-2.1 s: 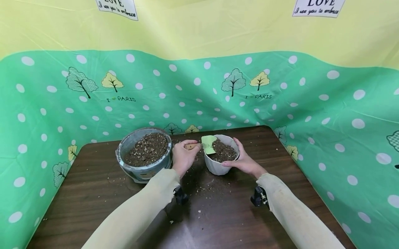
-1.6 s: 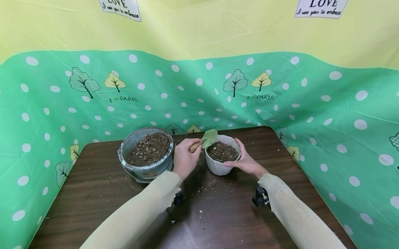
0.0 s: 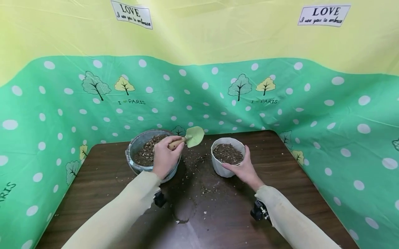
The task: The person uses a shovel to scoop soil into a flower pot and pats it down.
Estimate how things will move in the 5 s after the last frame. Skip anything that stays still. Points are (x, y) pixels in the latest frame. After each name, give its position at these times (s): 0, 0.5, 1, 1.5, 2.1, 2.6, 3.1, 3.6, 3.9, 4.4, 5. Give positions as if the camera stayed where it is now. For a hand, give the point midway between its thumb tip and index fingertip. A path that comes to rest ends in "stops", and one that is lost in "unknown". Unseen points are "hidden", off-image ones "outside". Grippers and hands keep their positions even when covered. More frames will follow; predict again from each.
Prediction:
small green shovel with wooden handle: (188, 140) (150, 135) (135, 142) (143, 139) (142, 148) (146, 153) (147, 153) (146, 152) (145, 150) (143, 148) (141, 148)
left hand: (188, 140) (149, 135) (133, 141) (144, 140) (141, 148) (144, 152) (147, 153) (145, 153) (143, 151) (140, 150) (138, 151)

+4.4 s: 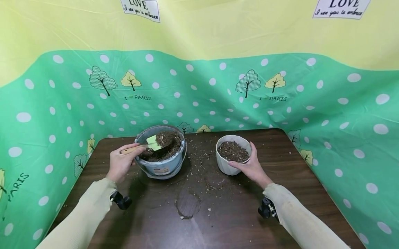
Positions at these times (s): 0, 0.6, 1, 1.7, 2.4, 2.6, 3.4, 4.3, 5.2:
small green shovel with wooden handle: (149, 145) (147, 145) (147, 142) (155, 138) (172, 135) (178, 135) (201, 136) (222, 147) (228, 149)
left hand: (146, 146) (144, 147) (144, 144) (152, 139) (169, 137) (175, 137) (200, 138) (225, 147) (230, 152)

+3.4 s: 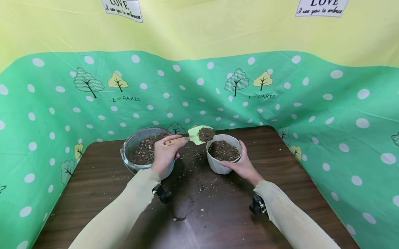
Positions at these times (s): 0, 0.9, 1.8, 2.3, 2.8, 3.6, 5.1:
small green shovel with wooden handle: (190, 136) (212, 146) (218, 148) (210, 146) (202, 142) (166, 135) (128, 143)
left hand: (190, 138) (215, 147) (221, 151) (212, 147) (204, 143) (166, 136) (129, 138)

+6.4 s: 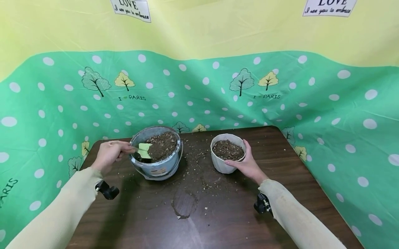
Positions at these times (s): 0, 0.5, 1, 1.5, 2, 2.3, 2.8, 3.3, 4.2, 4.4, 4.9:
small green shovel with wooden handle: (140, 149) (141, 147) (138, 143) (140, 139) (151, 137) (159, 135) (178, 135) (197, 136) (215, 146) (218, 147) (220, 148)
left hand: (136, 145) (137, 145) (135, 142) (137, 141) (148, 137) (156, 136) (174, 135) (195, 137) (216, 146) (219, 147) (222, 148)

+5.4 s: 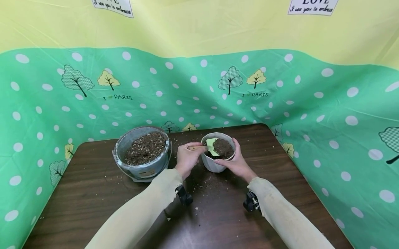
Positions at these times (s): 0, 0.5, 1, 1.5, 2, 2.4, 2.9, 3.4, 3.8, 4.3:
small green shovel with wooden handle: (208, 147) (206, 145) (203, 143) (201, 141) (191, 138) (166, 130) (136, 129) (131, 135) (130, 142) (128, 146)
left hand: (211, 146) (209, 145) (206, 143) (205, 142) (194, 138) (168, 131) (137, 129) (130, 136) (130, 143) (128, 146)

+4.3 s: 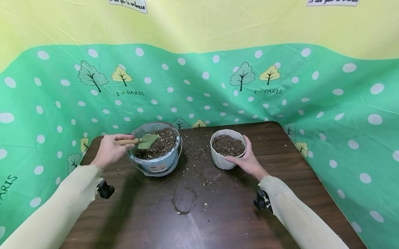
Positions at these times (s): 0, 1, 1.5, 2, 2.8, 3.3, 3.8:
small green shovel with wooden handle: (140, 141) (146, 148) (145, 146) (141, 143) (146, 138) (154, 135) (172, 133)
left hand: (140, 142) (147, 147) (147, 146) (139, 145) (145, 140) (153, 139) (169, 136)

